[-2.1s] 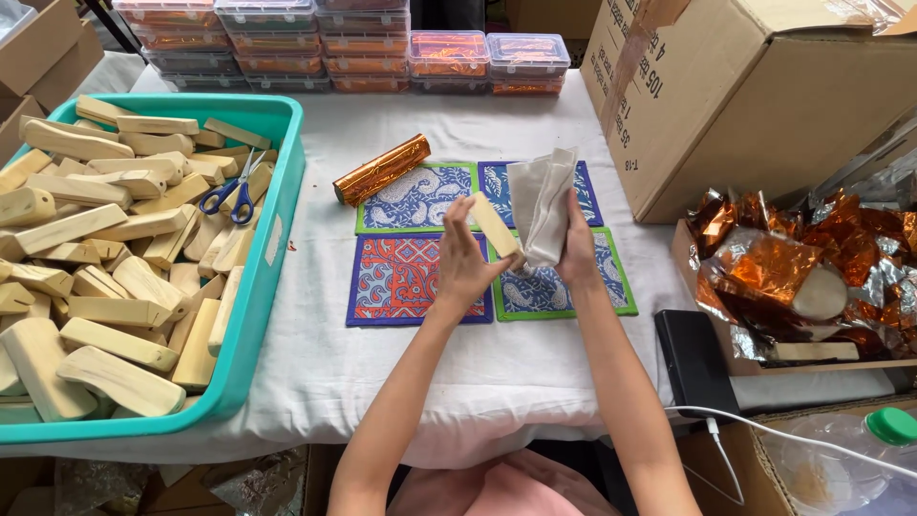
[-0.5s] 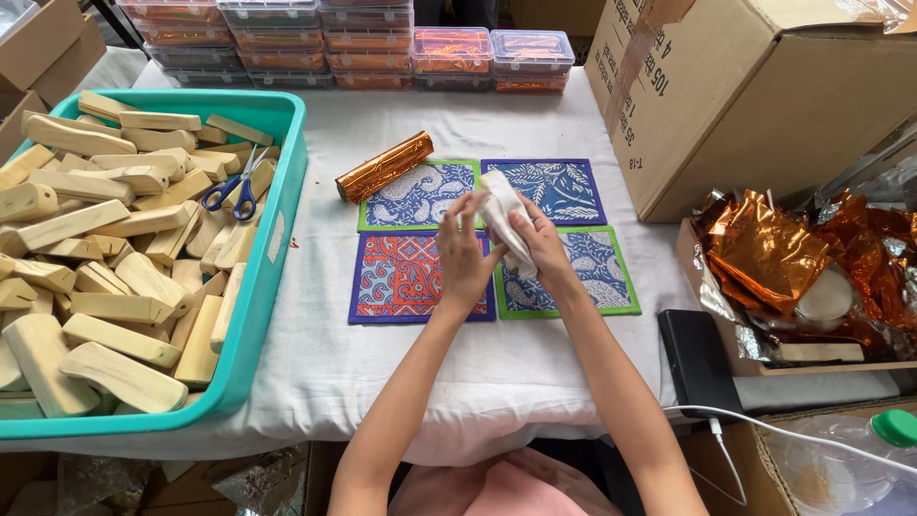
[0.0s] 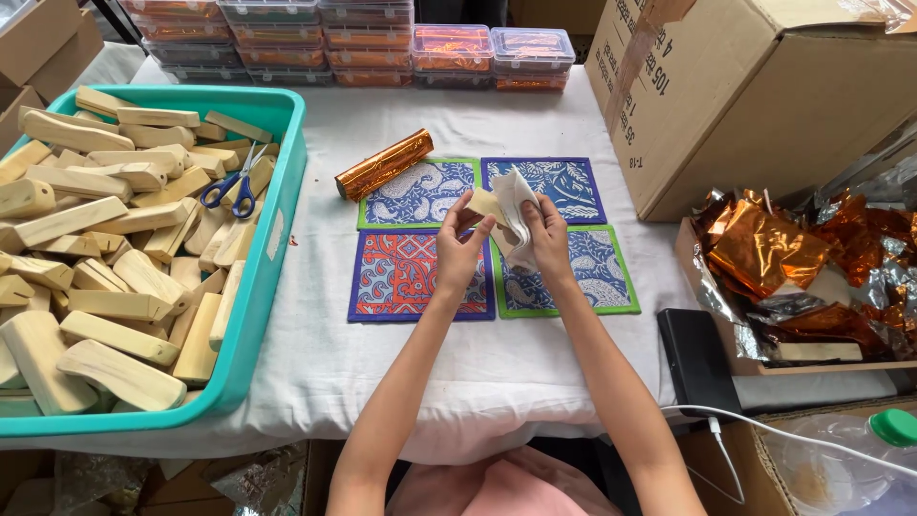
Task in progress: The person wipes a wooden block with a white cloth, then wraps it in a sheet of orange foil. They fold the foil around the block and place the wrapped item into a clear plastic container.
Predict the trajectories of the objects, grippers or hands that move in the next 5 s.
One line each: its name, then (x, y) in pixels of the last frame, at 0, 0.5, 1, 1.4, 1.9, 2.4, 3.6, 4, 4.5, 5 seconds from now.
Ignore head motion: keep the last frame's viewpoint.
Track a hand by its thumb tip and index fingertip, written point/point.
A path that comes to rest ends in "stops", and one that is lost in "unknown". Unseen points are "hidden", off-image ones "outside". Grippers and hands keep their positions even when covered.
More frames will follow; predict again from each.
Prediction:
white cloth: (516, 208) (558, 209) (623, 189) (612, 202) (615, 192) (612, 211) stops
pale wooden block: (487, 206) (468, 216) (479, 221) (480, 221) (478, 222) (486, 222) (488, 222) (492, 219) (497, 220) (489, 232)
left hand: (497, 219)/(468, 190) (487, 215)/(463, 196) (501, 227)/(479, 201) (501, 229)/(479, 203) (499, 231)/(476, 209) (505, 241)/(487, 224) (505, 245)/(490, 214) (505, 244)/(488, 219) (506, 249)/(488, 217) (472, 256)/(471, 222)
right hand: (526, 201)/(516, 198) (572, 199)/(568, 188) (571, 205)/(629, 182) (586, 222)/(614, 207) (603, 212)/(613, 197) (497, 240)/(508, 236) (590, 193)/(583, 188) (523, 214)/(529, 179) (510, 224)/(513, 192) (511, 253)/(512, 225)

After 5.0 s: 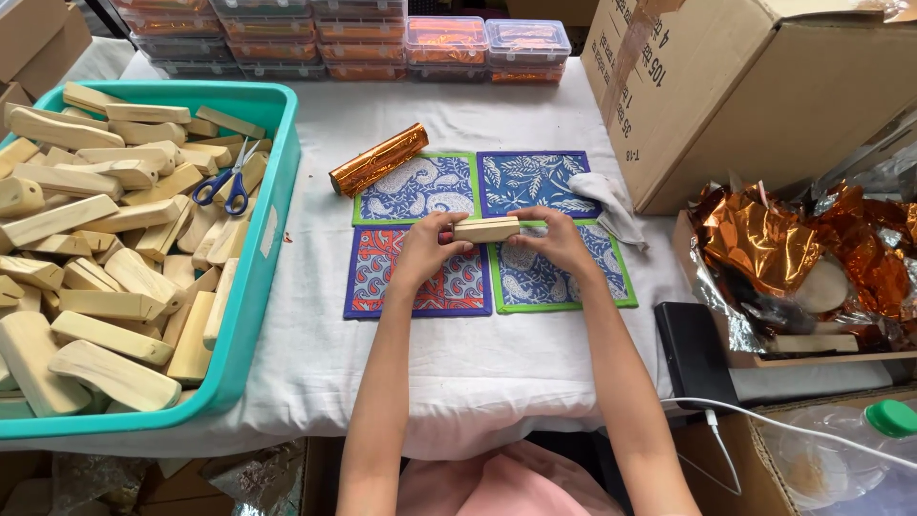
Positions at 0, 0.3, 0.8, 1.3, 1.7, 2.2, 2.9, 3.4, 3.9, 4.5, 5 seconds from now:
orange and silver foil sheet: hidden hidden hidden hidden hidden hidden (748, 242) (740, 249) (776, 215) (745, 236) (741, 236)
left hand: (468, 249)/(467, 215) (467, 246)/(467, 215) (469, 243)/(466, 212) (469, 237)/(466, 208) (468, 239)/(467, 209) (467, 243)/(461, 207) (482, 225)/(458, 192) (483, 229)/(462, 195) stops
right hand: (508, 246)/(509, 217) (511, 244)/(511, 209) (513, 246)/(511, 214) (513, 240)/(515, 206) (513, 243)/(513, 210) (514, 243)/(515, 209) (763, 181)/(781, 167) (730, 249)/(737, 242) (746, 243)/(758, 240) (721, 257)/(738, 245) (725, 255)/(741, 241)

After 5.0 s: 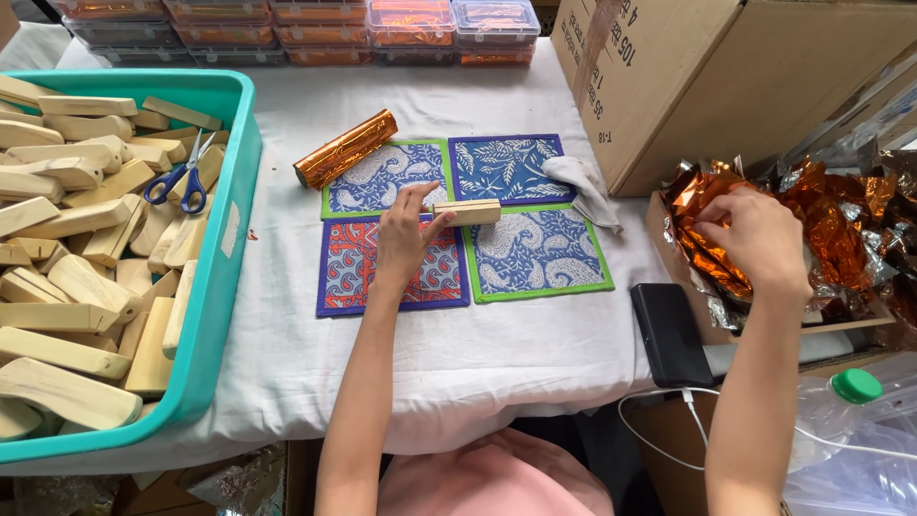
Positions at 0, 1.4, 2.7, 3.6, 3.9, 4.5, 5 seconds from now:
orange and silver foil sheet: (709, 215) (480, 182) (485, 192) (471, 194) (456, 187) (454, 198) (455, 203)
left hand: (458, 216)/(437, 186) (428, 193)/(435, 182) (481, 231)/(440, 167) (478, 239)/(486, 194) (463, 226)/(475, 206) (464, 222)/(467, 203) (478, 232)/(474, 228)
right hand: (695, 234)/(710, 221) (532, 165)/(529, 160) (521, 178)/(517, 178) (504, 192)/(504, 169) (805, 157)/(756, 167) (804, 126)/(752, 149) (501, 183)/(499, 175)

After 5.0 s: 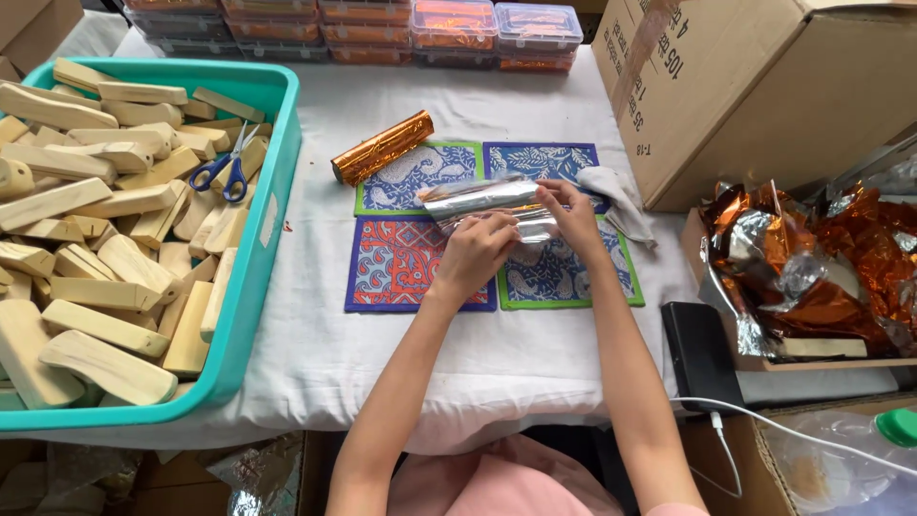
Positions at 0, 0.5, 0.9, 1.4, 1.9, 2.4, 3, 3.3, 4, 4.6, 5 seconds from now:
pale wooden block: hidden hidden (506, 214) (567, 170) (514, 200) (525, 195) (515, 221) (512, 225) (512, 224) (510, 232) (508, 233)
pale wooden block: hidden hidden (506, 224) (561, 178) (509, 210) (520, 205) (513, 231) (510, 237) (512, 236) (510, 242) (507, 243)
orange and silver foil sheet: (491, 209) (475, 187) (442, 174) (476, 178) (502, 211) (508, 223) (504, 214) stops
left hand: (515, 240)/(512, 236) (500, 225)/(501, 217) (480, 219)/(475, 205) (494, 234)/(505, 214) (538, 277)/(528, 257) (492, 250)/(479, 226) (496, 253)/(494, 208) (493, 249)/(498, 212) (491, 252)/(490, 215) (491, 257)/(487, 226) (497, 259)/(490, 223)
right hand: (539, 192)/(537, 183) (563, 181)/(557, 166) (509, 238)/(511, 203) (562, 195)/(582, 174) (522, 224)/(527, 196) (527, 219)/(537, 194) (523, 241)/(525, 216) (520, 243)/(521, 220) (522, 252)/(520, 215) (519, 259)/(517, 225) (522, 259)/(521, 227)

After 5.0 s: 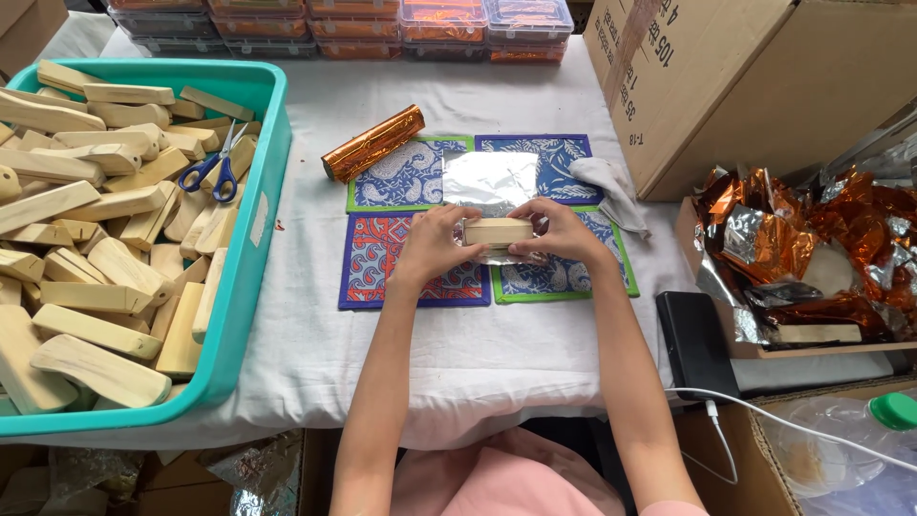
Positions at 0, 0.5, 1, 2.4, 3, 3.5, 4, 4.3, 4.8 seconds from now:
left hand: (487, 253)/(479, 217) (491, 251)/(491, 222) (489, 242)/(489, 218) (496, 234)/(490, 208) (492, 246)/(486, 207) stops
right hand: (512, 252)/(510, 220) (509, 247)/(509, 218) (512, 249)/(510, 218) (505, 242)/(502, 208) (511, 246)/(507, 215) (506, 242)/(508, 210) (510, 237)/(512, 216) (508, 239)/(514, 217) (503, 255)/(506, 201)

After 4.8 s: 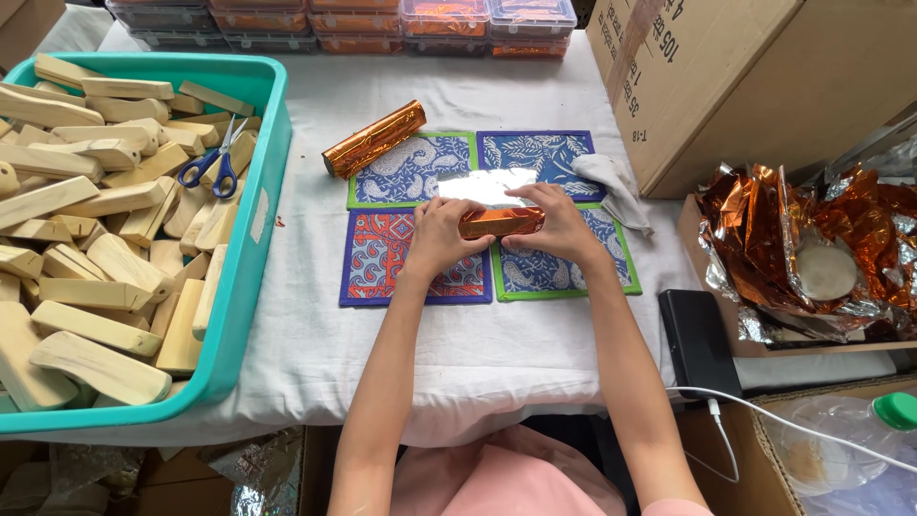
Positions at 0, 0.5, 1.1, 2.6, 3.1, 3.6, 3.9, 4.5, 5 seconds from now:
left hand: (491, 242)/(481, 213) (484, 246)/(476, 208) (479, 240)/(468, 213) (486, 237)/(459, 225) (483, 235)/(477, 213) (479, 247)/(474, 208) (482, 246)/(470, 197) (482, 237)/(461, 218) (493, 233)/(478, 195)
right hand: (503, 251)/(506, 196) (507, 242)/(505, 210) (507, 239)/(515, 205) (513, 230)/(522, 212) (510, 227)/(520, 212) (509, 228)/(509, 203) (508, 248)/(504, 205) (504, 239)/(512, 213) (505, 233)/(516, 213)

